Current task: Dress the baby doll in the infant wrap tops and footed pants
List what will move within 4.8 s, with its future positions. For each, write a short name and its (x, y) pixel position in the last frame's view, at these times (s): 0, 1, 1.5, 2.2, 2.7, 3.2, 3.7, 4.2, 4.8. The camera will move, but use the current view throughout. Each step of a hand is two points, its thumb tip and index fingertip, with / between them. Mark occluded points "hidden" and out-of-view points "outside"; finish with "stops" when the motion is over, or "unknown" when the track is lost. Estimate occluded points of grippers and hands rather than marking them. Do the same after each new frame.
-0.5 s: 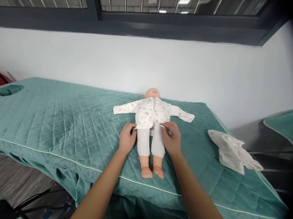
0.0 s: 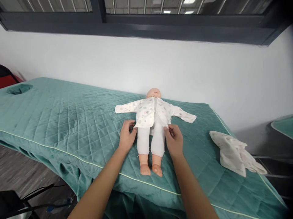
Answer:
baby doll with white cloth body: (152, 126) (152, 126) (152, 126) (152, 126) (152, 126) (152, 126) (152, 126) (153, 121) (155, 118)
left hand: (135, 128)/(136, 122) (131, 115)/(133, 121) unknown
right hand: (165, 127)/(165, 129) (174, 125)/(174, 127) (184, 126)/(185, 133) (191, 132)/(189, 136) (187, 151)/(188, 151) (201, 151)/(203, 147) (177, 126)/(177, 124) (168, 116)/(167, 115) (169, 115)/(170, 110)

